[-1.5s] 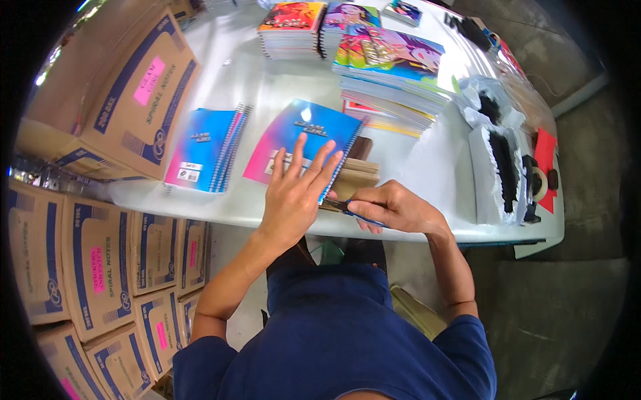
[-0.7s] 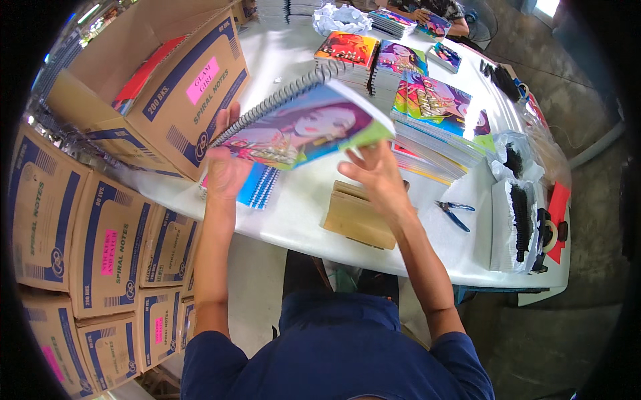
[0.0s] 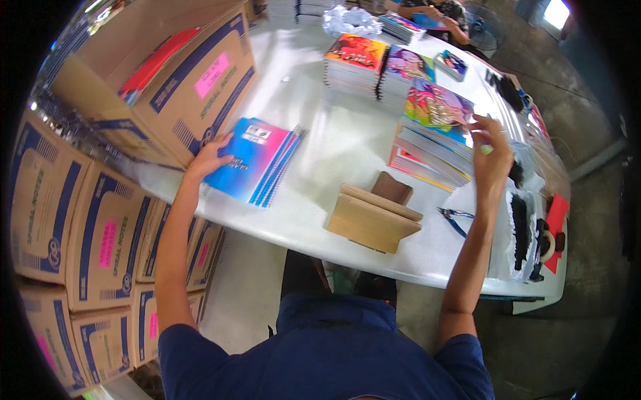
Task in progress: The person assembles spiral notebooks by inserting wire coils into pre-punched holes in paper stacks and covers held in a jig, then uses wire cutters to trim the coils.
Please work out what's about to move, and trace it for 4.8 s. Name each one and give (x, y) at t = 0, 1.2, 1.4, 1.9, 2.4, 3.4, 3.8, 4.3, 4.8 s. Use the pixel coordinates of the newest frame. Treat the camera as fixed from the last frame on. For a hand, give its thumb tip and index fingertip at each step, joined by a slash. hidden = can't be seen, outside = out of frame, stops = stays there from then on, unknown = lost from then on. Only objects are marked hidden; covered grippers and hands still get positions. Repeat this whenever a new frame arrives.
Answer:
blue and pink spiral notebook: (441, 112) (413, 203) (378, 204) (378, 203) (378, 203) (373, 202) stops
black wire coil: hidden hidden hidden hidden hidden (465, 222) (455, 231) (458, 233) (462, 234)
left hand: (231, 161)/(233, 133) (365, 175)/(381, 151) (338, 190)/(338, 164) (290, 166)/(265, 135) (297, 160)/(277, 124) (427, 222)/(442, 187) (423, 224)/(438, 198) (424, 228)/(439, 202) (422, 229)/(437, 203)
right hand: (469, 131)/(471, 115) (422, 227)/(428, 220) (410, 238)/(415, 222) (511, 198)/(515, 200) (507, 198)/(512, 200) (454, 221)/(457, 210) (438, 229)/(440, 219) (441, 233)/(443, 224) (441, 236)/(440, 226)

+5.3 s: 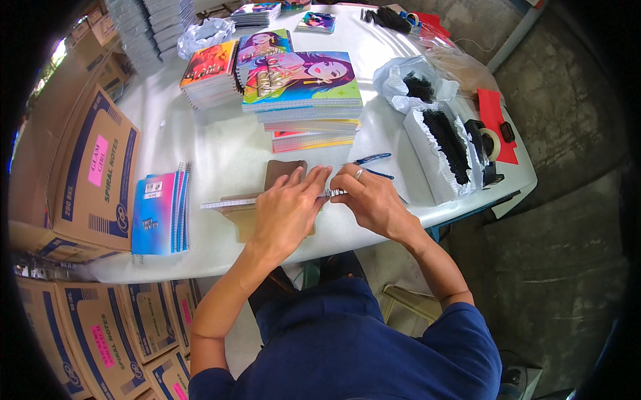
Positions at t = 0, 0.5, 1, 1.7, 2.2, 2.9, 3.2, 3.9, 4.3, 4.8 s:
blue and pink spiral notebook: (263, 202) (264, 204) (271, 204) (270, 200) (270, 201) (271, 199) (271, 200) (273, 195) stops
brown rectangular pad: (285, 172) (285, 172) (285, 172) (344, 172) (341, 170) (308, 166) (295, 170) (274, 168) (265, 164) (261, 175)
black wire coil: (367, 193) (371, 199) (360, 196) (350, 187) (349, 189) (328, 185) (322, 188) (296, 188) (286, 186) (277, 188)
left hand: (320, 202)/(330, 167) (320, 204)/(331, 171) (338, 213)/(340, 174) (312, 202)/(301, 143) (303, 200)/(291, 141) (285, 201)/(271, 140) (278, 200)/(260, 140) (250, 198)/(202, 150) (244, 195)/(195, 156) (239, 196)/(216, 160)
right hand: (337, 199)/(337, 186) (336, 203)/(334, 191) (320, 177)/(312, 166) (371, 163)/(340, 163) (350, 162)/(327, 174) (314, 159)/(304, 171) (309, 157)/(295, 169) (287, 144)/(271, 154) (265, 163)/(266, 168) (265, 177)/(268, 175)

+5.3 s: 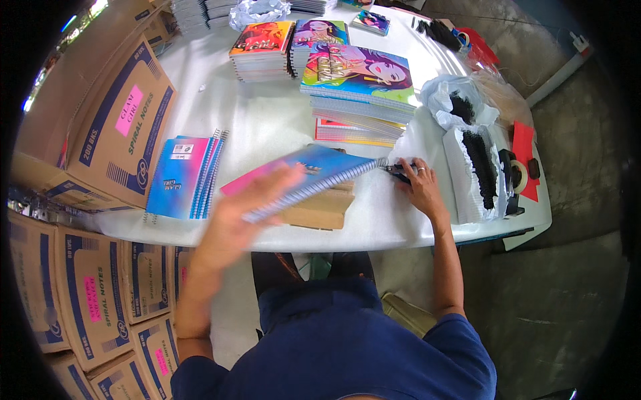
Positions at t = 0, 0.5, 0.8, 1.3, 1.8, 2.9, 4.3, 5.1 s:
blue and pink spiral notebook: (301, 180) (299, 169) (297, 168) (257, 165) (175, 177) stops
blue and pink spiral notebook: (359, 72) (359, 72) (359, 72) (359, 72) (359, 72) (340, 168) (317, 179) (307, 181)
blue-handled wire cutters: (401, 172) (349, 232) (352, 231) (353, 208) (402, 178) stops
black wire coil: (320, 187) (340, 177) (339, 178) (270, 147) (200, 178) stops
left hand: (282, 222)/(282, 168) (320, 211)/(329, 174) (315, 207)/(330, 174) (251, 182)/(255, 144) (196, 220)/(194, 181) (265, 156)/(293, 117) (253, 171)/(225, 133) (366, 189)/(375, 157)
right hand: (401, 181)/(404, 159) (349, 246)/(350, 218) (352, 241)/(351, 216) (350, 214)/(345, 199) (428, 112)/(430, 110) (377, 184)/(378, 177) (479, 127)/(479, 124) (382, 188)/(382, 177)

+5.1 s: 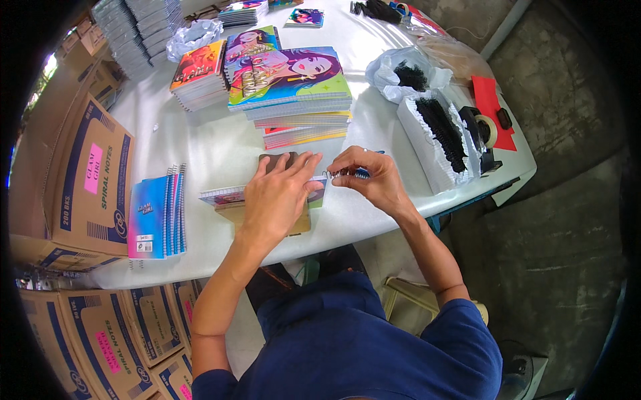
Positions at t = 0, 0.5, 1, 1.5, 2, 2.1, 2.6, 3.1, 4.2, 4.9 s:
blue and pink spiral notebook: (260, 194) (261, 197) (266, 202) (264, 200) (266, 195) (267, 195) (269, 194) (270, 192) (274, 191) (273, 188)
brown rectangular pad: (277, 162) (277, 162) (277, 162) (279, 170) (346, 173) (330, 171) (312, 174) (298, 175) (297, 158) (275, 169)
black wire coil: (349, 173) (350, 190) (345, 195) (341, 199) (352, 185) (356, 184) (342, 183) (339, 185) (321, 180) (294, 179)
left hand: (318, 187)/(319, 153) (317, 194)/(319, 163) (326, 207)/(329, 172) (332, 211)/(339, 170) (314, 198)/(301, 136) (313, 198)/(301, 136) (302, 198)/(285, 135) (295, 197)/(276, 134) (267, 195)/(240, 139) (249, 192)/(193, 149)
right hand: (334, 182)/(331, 171) (340, 197)/(334, 185) (338, 197)/(332, 192) (295, 184)/(279, 172) (366, 167)/(339, 170) (349, 175)/(331, 173) (337, 173)/(316, 174) (325, 177)/(305, 170) (311, 160)/(297, 159) (286, 161)/(280, 165)

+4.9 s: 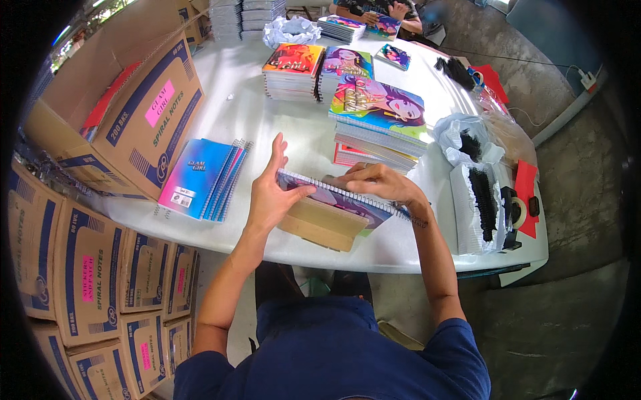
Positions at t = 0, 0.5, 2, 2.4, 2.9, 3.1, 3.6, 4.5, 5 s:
blue and pink spiral notebook: (335, 199) (336, 201) (305, 182) (307, 183) (221, 146) (199, 128) (235, 139) (192, 176) (192, 176)
blue-handled wire cutters: hidden hidden (356, 243) (347, 237) (402, 195) (405, 204) stops
brown rectangular pad: (344, 184) (332, 173) (342, 186) stops
black wire coil: (361, 199) (346, 194) (342, 193) (343, 194) (221, 137) (192, 118) (187, 121) (217, 182) (217, 182)
left hand: (315, 194)/(280, 134) (303, 188)/(274, 141) (325, 223)/(333, 190) (312, 222)/(334, 190) (209, 172)/(193, 136) (166, 166)/(162, 130) (161, 145)/(180, 126) (237, 167)/(236, 129) (325, 135)/(318, 96)
right hand: (363, 181)/(349, 182) (343, 174)/(336, 177) (349, 248)/(360, 227) (342, 248)/(345, 236) (394, 200)/(397, 195) (384, 195)/(388, 177) (252, 162)/(252, 139) (422, 120)/(430, 132) (430, 114)/(439, 122)

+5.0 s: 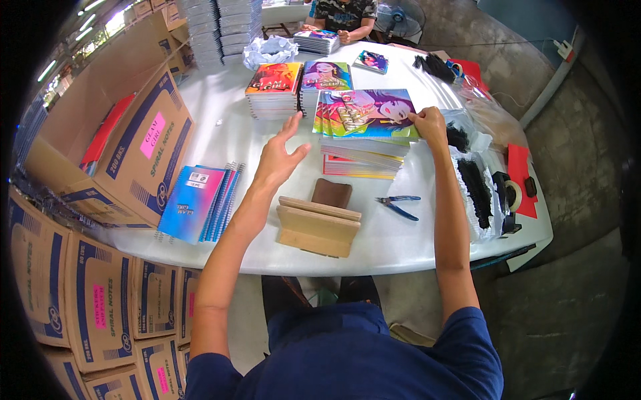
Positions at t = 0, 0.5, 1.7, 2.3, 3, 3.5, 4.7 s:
colorful unbound notebook: (366, 113) (343, 164) (310, 209) (316, 208) stops
left hand: (309, 149)/(297, 112) (285, 155)/(300, 136) (283, 223)/(245, 186) (245, 219)/(216, 195) (231, 216)/(203, 188) (359, 214)/(364, 174) (356, 213)/(365, 186)
right hand: (409, 113)/(419, 118) (391, 196)/(391, 191) (371, 216)/(375, 194) (452, 169)/(463, 164) (468, 158)/(470, 158) (443, 155)/(435, 145) (477, 148)/(472, 143)

